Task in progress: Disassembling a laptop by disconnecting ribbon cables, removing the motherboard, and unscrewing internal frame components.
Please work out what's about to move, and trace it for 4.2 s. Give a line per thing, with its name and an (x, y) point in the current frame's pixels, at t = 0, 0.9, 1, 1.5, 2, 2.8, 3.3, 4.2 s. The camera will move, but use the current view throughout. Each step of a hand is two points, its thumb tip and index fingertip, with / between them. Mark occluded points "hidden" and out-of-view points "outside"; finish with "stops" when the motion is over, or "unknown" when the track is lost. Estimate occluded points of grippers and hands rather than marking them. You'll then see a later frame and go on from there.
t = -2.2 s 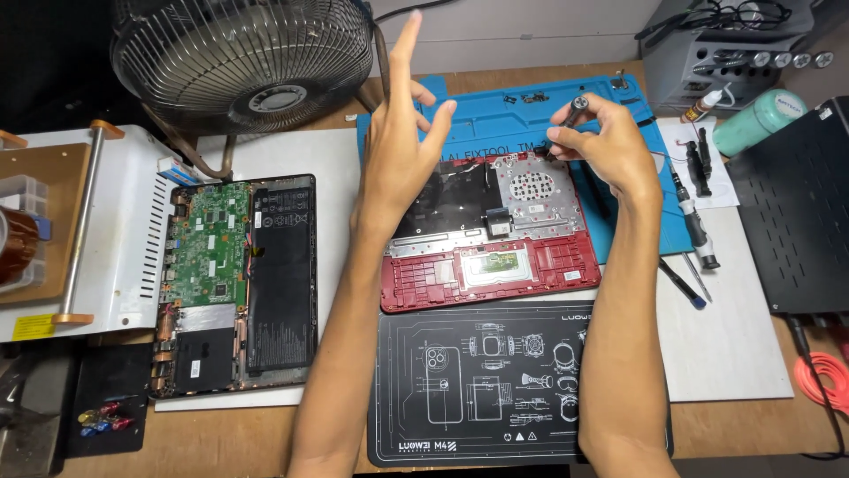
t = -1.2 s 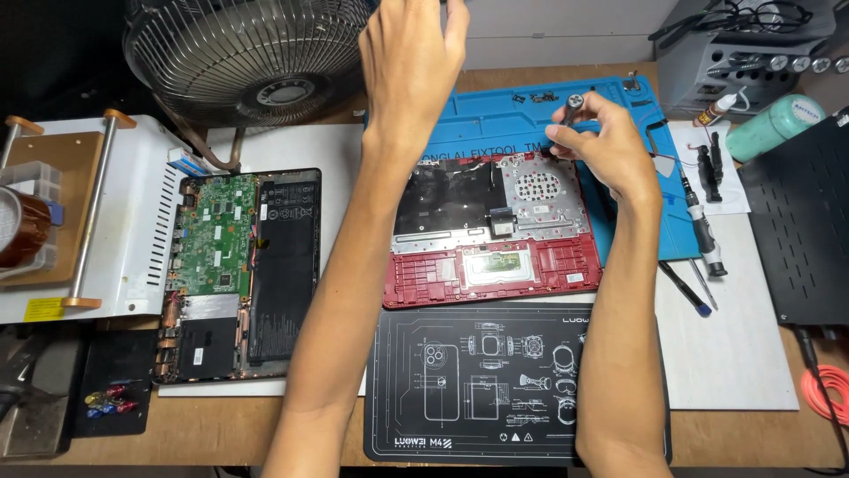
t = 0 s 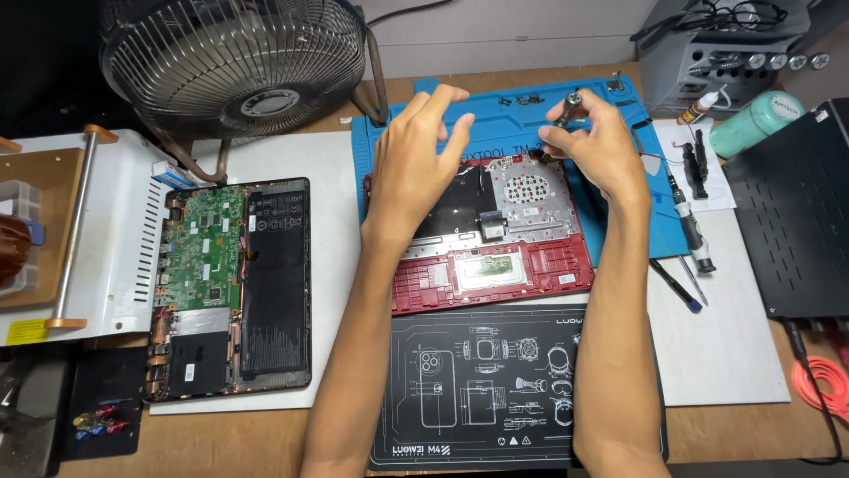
black precision screwdriver with silver cap: (561, 119) (560, 119) (560, 116) (557, 119) (558, 108) (535, 112) (517, 113) (489, 109)
left hand: (467, 118)/(466, 103) (487, 201)/(483, 169) (484, 201)/(480, 170) (482, 185)/(479, 164) (493, 181)/(488, 161) (438, 138)/(446, 131) (390, 141)/(387, 144) (371, 129)/(377, 137)
right hand: (544, 126)/(553, 120) (550, 134)/(549, 113) (552, 131)/(548, 111) (540, 127)/(546, 121) (552, 111)/(555, 101) (523, 121)/(537, 109) (502, 123)/(515, 110) (473, 120)/(484, 103)

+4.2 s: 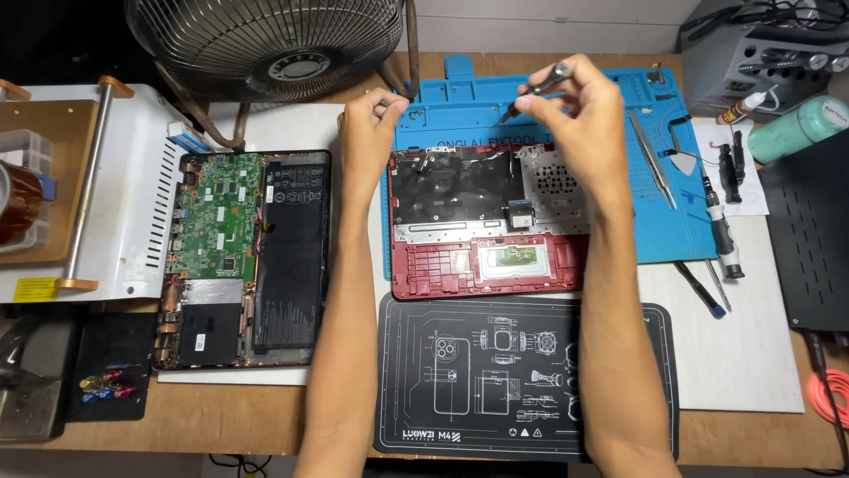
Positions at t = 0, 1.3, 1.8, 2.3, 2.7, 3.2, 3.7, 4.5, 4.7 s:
black precision screwdriver with silver cap: (536, 90) (397, 114) (399, 114) (391, 111) (396, 114) (395, 115) (409, 121) (416, 125) (406, 125)
left hand: (401, 104)/(407, 113) (413, 131)/(409, 123) (414, 133)/(411, 119) (414, 131)/(409, 116) (414, 135)/(412, 121) (412, 134)/(414, 118) (428, 143)/(432, 115) (429, 146)/(416, 139) (424, 148)/(431, 129)
right hand: (517, 101)/(532, 84) (460, 115)/(466, 113) (443, 134)/(447, 128) (443, 141)/(443, 135) (441, 141)/(443, 136) (441, 145)/(444, 139) (419, 134)/(426, 116) (401, 120)/(418, 118) (396, 122)/(403, 115)

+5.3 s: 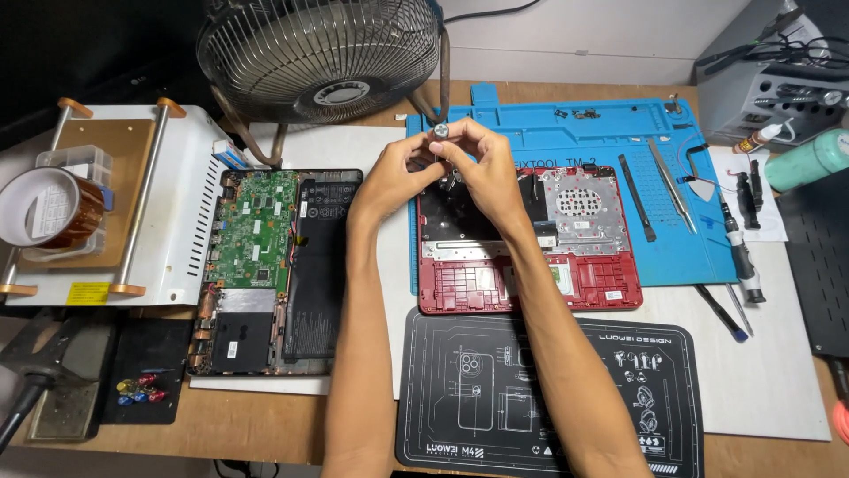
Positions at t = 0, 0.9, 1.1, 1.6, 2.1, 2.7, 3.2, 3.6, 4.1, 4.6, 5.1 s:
black precision screwdriver with silver cap: (440, 145) (440, 143) (443, 146) (447, 142) (450, 137) (447, 141) (449, 141) (457, 135) (473, 130) (456, 141) (449, 144)
left hand: (456, 165)/(456, 154) (444, 165)/(435, 158) (441, 165)/(432, 160) (450, 178)/(435, 155) (420, 151)/(423, 148) (424, 167)/(434, 162) (434, 183)/(437, 173) (441, 180)/(440, 174) (432, 163)/(435, 168) (435, 184)/(438, 176) (434, 184)/(436, 175)
right hand: (430, 143)/(433, 137) (428, 150)/(433, 133) (429, 156)/(437, 140) (437, 150)/(442, 134) (444, 151)/(447, 131) (440, 155)/(444, 139) (441, 154)/(440, 134) (447, 145)/(450, 123) (464, 140)/(469, 122) (448, 153)/(452, 135) (445, 159)/(443, 138)

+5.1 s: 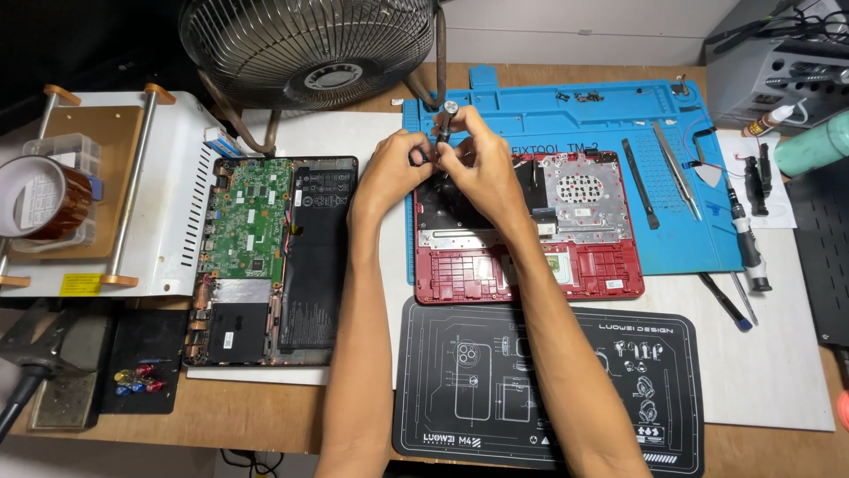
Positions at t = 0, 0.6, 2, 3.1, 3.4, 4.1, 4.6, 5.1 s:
black precision screwdriver with silver cap: (444, 129) (440, 131) (485, 107) (506, 103) (506, 103) (508, 103) (502, 106) (447, 129)
left hand: (431, 171)/(433, 162) (435, 171)/(429, 164) (429, 164)/(433, 166) (432, 147)/(446, 142) (430, 144)/(444, 141) (416, 146)/(435, 122) (403, 155)/(433, 120) (400, 132)/(420, 103)
right hand: (441, 145)/(438, 123) (433, 141)/(433, 121) (480, 112)/(486, 91) (500, 105)/(509, 89) (501, 106)/(509, 88) (502, 107)/(511, 90) (494, 110)/(503, 92) (441, 134)/(449, 121)

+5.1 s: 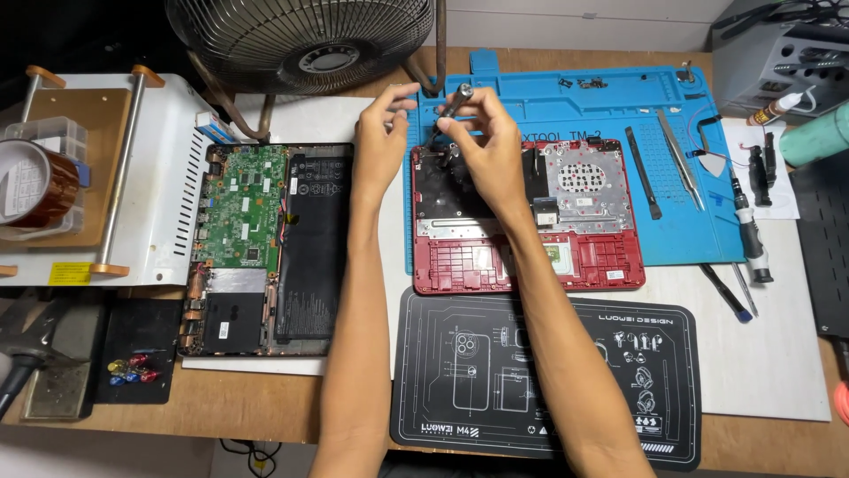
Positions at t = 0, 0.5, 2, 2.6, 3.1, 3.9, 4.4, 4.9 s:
black precision screwdriver with silver cap: (447, 114) (427, 123) (418, 125) stops
left hand: (398, 117)/(419, 88) (424, 90)/(442, 87) (422, 98)/(445, 92) stops
right hand: (441, 120)/(449, 106) (420, 131)/(423, 117) (404, 142)/(418, 129) (404, 143)/(411, 108) (405, 145)/(416, 100) (401, 148)/(413, 106) stops

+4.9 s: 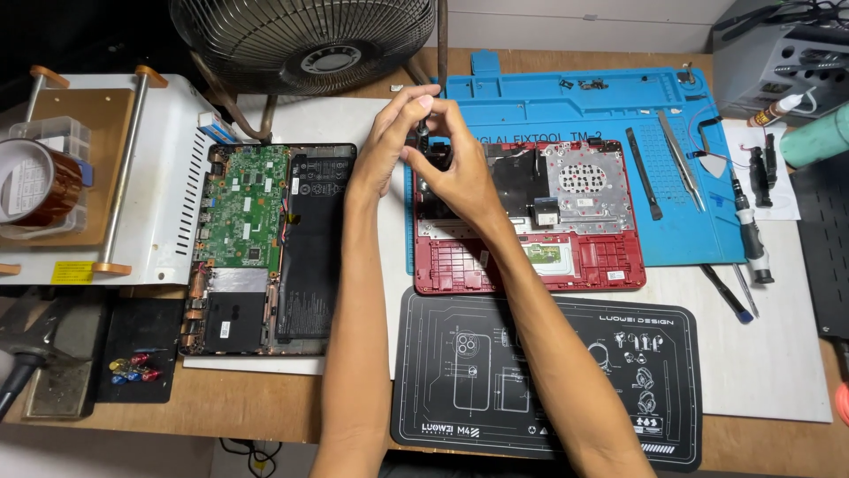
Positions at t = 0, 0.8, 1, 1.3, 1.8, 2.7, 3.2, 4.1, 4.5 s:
black precision screwdriver with silver cap: (422, 126) (422, 127) (423, 127) (422, 127) (422, 128) (421, 129) (421, 129) (425, 124) (459, 107)
right hand: (404, 147)/(415, 109) (415, 138)/(422, 104) (404, 148)/(413, 116) (412, 139)/(423, 108) (408, 142)/(417, 111) (407, 145)/(415, 110) (401, 150)/(410, 114) (419, 136)/(419, 127) (457, 108)/(462, 97)

